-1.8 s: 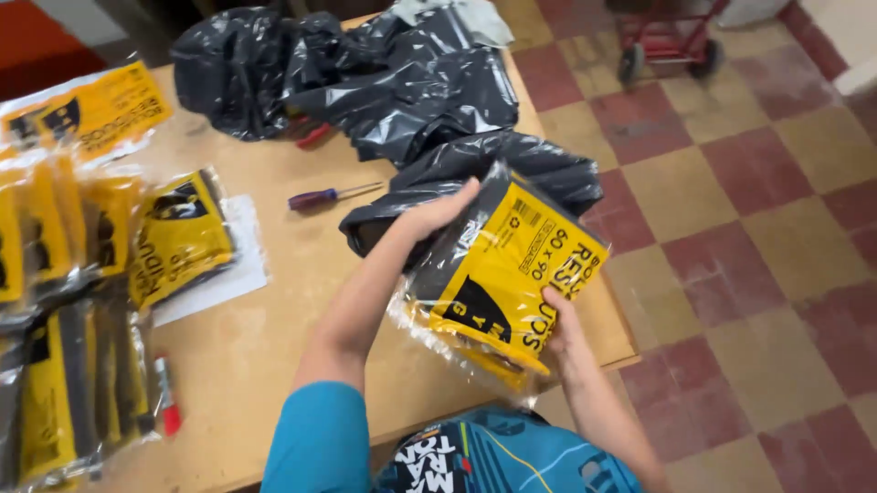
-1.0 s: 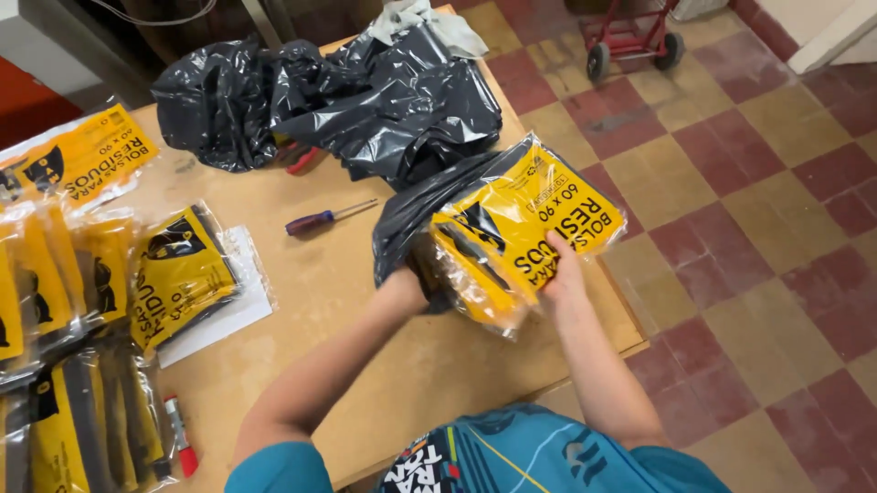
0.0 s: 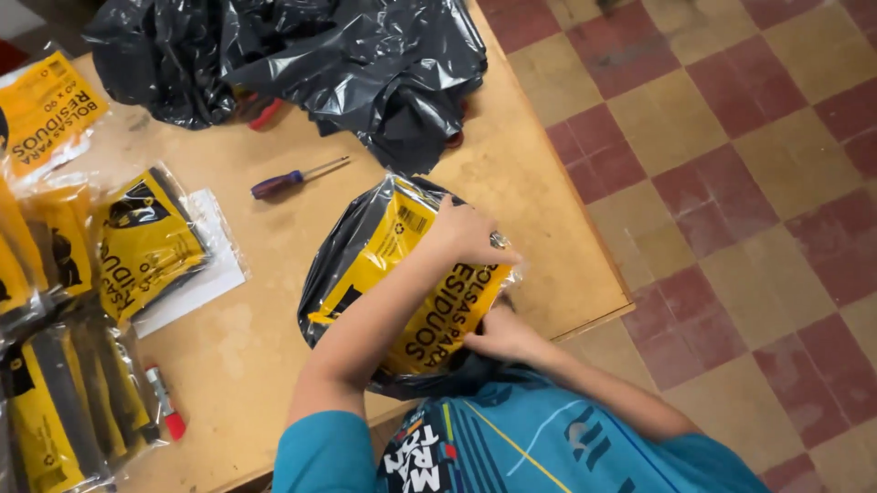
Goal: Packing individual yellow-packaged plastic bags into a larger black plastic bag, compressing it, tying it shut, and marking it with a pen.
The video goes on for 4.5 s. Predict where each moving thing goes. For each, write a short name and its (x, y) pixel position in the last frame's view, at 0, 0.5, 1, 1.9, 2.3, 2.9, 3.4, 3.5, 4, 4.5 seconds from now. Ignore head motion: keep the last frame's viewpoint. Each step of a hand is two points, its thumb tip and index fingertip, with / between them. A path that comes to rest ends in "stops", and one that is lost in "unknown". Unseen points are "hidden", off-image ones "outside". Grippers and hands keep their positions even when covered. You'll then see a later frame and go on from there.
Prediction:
bunch of yellow bag packs: (411, 281) (391, 281) (388, 285) (406, 303) (391, 300) (347, 320) (351, 318) (362, 306) (372, 292) (356, 303)
black plastic packing bag: (391, 281) (393, 287) (398, 279) (402, 300) (400, 292) (344, 324) (344, 316) (346, 310) (333, 324) (357, 329)
left hand: (522, 261)/(490, 236) (491, 296)/(479, 264) (495, 290)/(482, 258) (376, 253)/(346, 221) (274, 250)/(284, 255) (252, 366)/(267, 380) (368, 436)/(317, 412) (364, 456)/(325, 441) (325, 459)/(328, 440) (245, 447)/(252, 429)
right hand: (448, 330)/(459, 315) (446, 219)/(464, 182) (440, 180)/(442, 168) (491, 394)/(445, 353) (457, 310)/(476, 318) (383, 251)/(410, 254) (348, 354)/(330, 336) (369, 364)/(318, 322) (384, 360)/(321, 325) (479, 305)/(478, 266)

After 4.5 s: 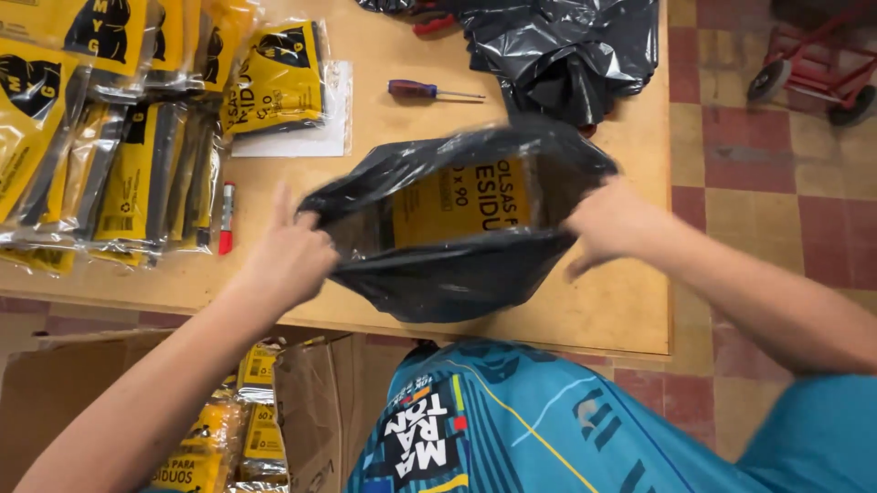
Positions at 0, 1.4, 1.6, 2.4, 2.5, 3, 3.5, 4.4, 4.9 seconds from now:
bunch of yellow bag packs: (463, 205) (438, 173) (449, 176) hidden hidden hidden hidden hidden hidden
black plastic packing bag: (455, 226) (438, 202) (431, 205) (446, 210) (446, 210) (427, 198) (428, 194) (433, 225) (436, 220)
blue-handled screwdriver: (432, 92) (432, 92) (432, 92) (432, 92) (432, 92) (430, 92) outside (528, 226) (483, 297)
left hand: (315, 269)/(326, 260) (283, 219)/(237, 119) (441, 240)/(423, 96) (448, 217)/(439, 209) (440, 203)/(437, 199) (436, 193)/(438, 196) (429, 190)/(431, 196) (422, 221)/(432, 209) (422, 224)/(432, 209)
right hand: (566, 264)/(578, 234) (630, 189)/(616, 130) (469, 265)/(458, 115) (451, 233)/(445, 236) (454, 231)/(446, 231) (407, 105)/(405, 75) outside (529, 239)/(586, 173) (479, 321)/(501, 302)

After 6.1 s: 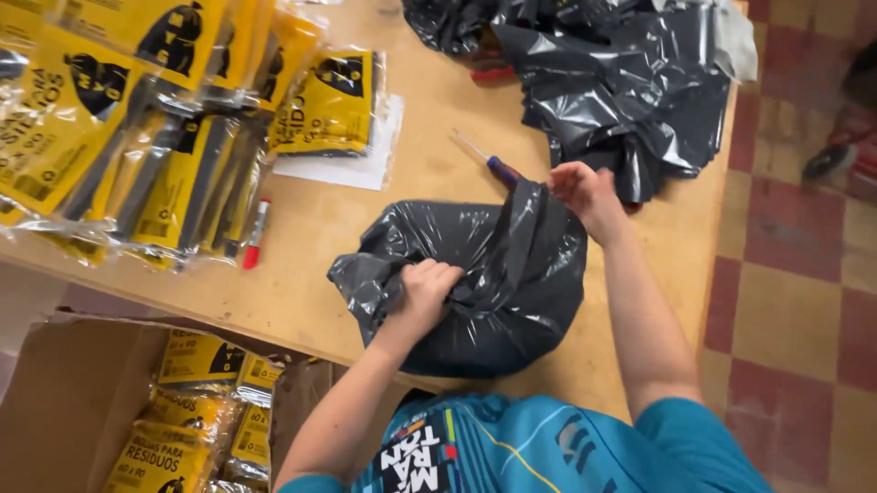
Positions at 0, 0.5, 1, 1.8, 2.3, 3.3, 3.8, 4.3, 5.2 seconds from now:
black plastic packing bag: (469, 282) (475, 297) (470, 291) (464, 294) stops
left hand: (455, 282)/(463, 278) (437, 294)/(455, 289) (438, 294)/(445, 291) (421, 288)/(410, 289) (414, 285)/(403, 291) (424, 286)/(421, 287) (427, 297)/(412, 285) (427, 291)/(401, 286) (424, 284)/(394, 284)
right hand: (577, 164)/(546, 171) (735, 313)/(758, 297) (487, 293)/(490, 284) (486, 291)/(499, 291) (489, 292)/(502, 287) (507, 288)/(509, 284) (508, 289)/(513, 286) (510, 288)/(522, 285) (499, 311)/(532, 320)

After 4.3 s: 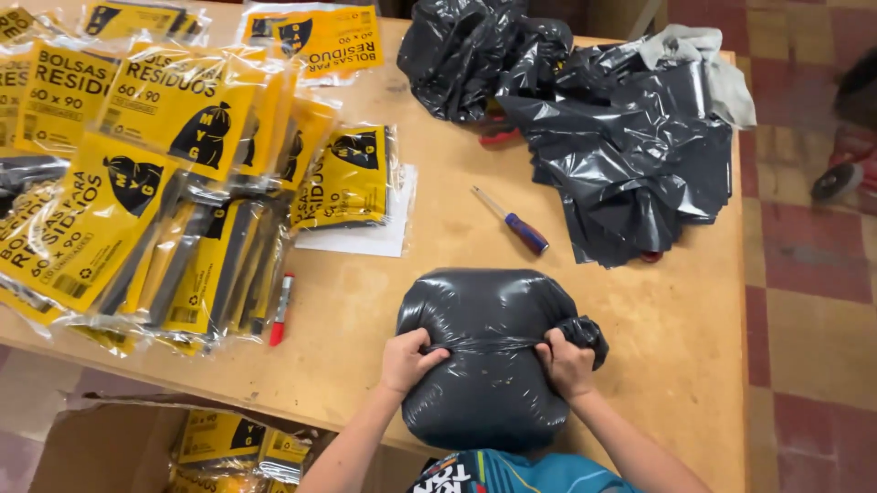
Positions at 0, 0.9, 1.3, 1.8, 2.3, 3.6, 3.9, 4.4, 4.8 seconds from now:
black plastic packing bag: (486, 353) (490, 363) (483, 388) (490, 392) (490, 403) (488, 383) (490, 389) (499, 384) (499, 381)
left hand: (453, 354)/(425, 350) (452, 351)/(419, 350) (440, 380)/(409, 388) (516, 435)/(495, 442) (548, 403)/(548, 411) (488, 379)/(491, 375) (489, 393)/(486, 393) (492, 378)/(485, 373) (490, 399)/(472, 393)
right hand: (536, 345)/(547, 340) (529, 374)/(563, 379) (556, 386)/(569, 412) (479, 313)/(505, 341) (440, 401)/(461, 399) (499, 392)/(501, 384) (503, 394)/(510, 383) (507, 394)/(509, 377) (512, 373)/(511, 366)

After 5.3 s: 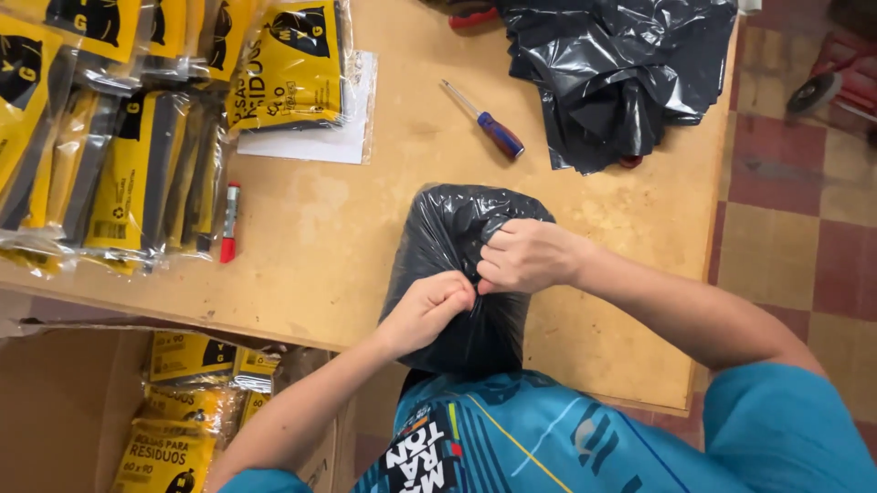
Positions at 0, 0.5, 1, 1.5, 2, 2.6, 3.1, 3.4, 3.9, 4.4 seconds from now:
black plastic packing bag: (466, 277) (468, 255) (473, 263) (474, 270) (468, 274) (470, 276) (469, 282) stops
left hand: (471, 293)/(464, 318) (461, 310)/(437, 318) (469, 308)/(446, 319) (468, 297)/(443, 310) (459, 307)/(439, 316) (502, 244)/(480, 243) (479, 277)/(497, 268) (475, 276)/(491, 263) (466, 271)/(463, 266) (454, 265)/(463, 245)
right hand: (477, 285)/(500, 268) (495, 250)/(519, 237) (583, 177)/(580, 160) (504, 257)/(509, 254) (502, 253)/(526, 246) (488, 265)/(479, 266) (483, 259)/(485, 270) (481, 270)/(481, 269) (470, 279)/(475, 277) (469, 278)/(473, 271)

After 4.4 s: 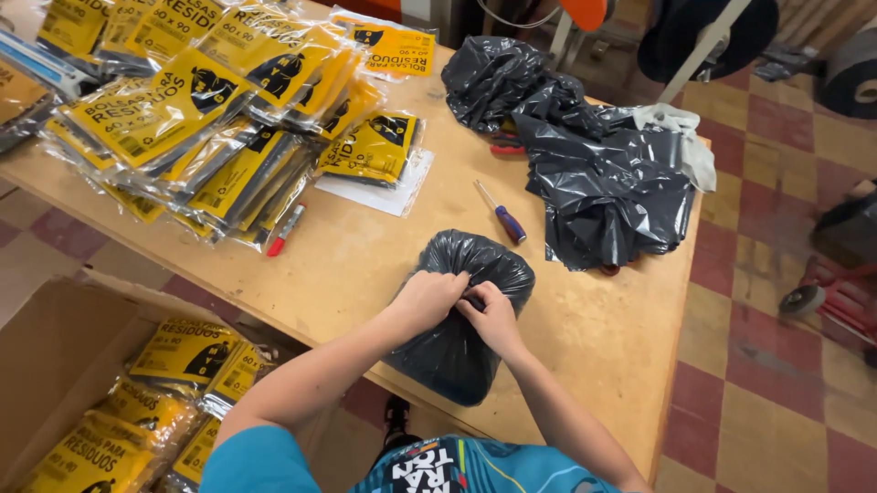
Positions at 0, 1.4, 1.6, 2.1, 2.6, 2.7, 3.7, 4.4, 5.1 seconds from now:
red and grey marker pen: (288, 229) (348, 250) (411, 370) (461, 442) (407, 453) (395, 432) (441, 437) (405, 324) (349, 231)
red marker cap: (275, 248) (319, 262) (378, 351) (402, 415) (437, 352) (441, 348) (440, 342) (362, 319) (321, 243)
left hand: (450, 293)/(461, 278) (324, 271)/(323, 266) (379, 360)/(390, 344) (398, 424)/(390, 424) (440, 364)/(456, 344) (443, 360)/(455, 343) (444, 353)/(459, 337) (367, 332)/(368, 324) (326, 250)/(316, 249)
right hand: (458, 302)/(463, 299) (426, 375)/(428, 375) (388, 356)/(400, 337) (440, 418)/(440, 414) (414, 431)/(409, 410) (398, 411)/(399, 396) (427, 420)/(432, 405) (379, 316)/(382, 309) (407, 279)/(414, 258)

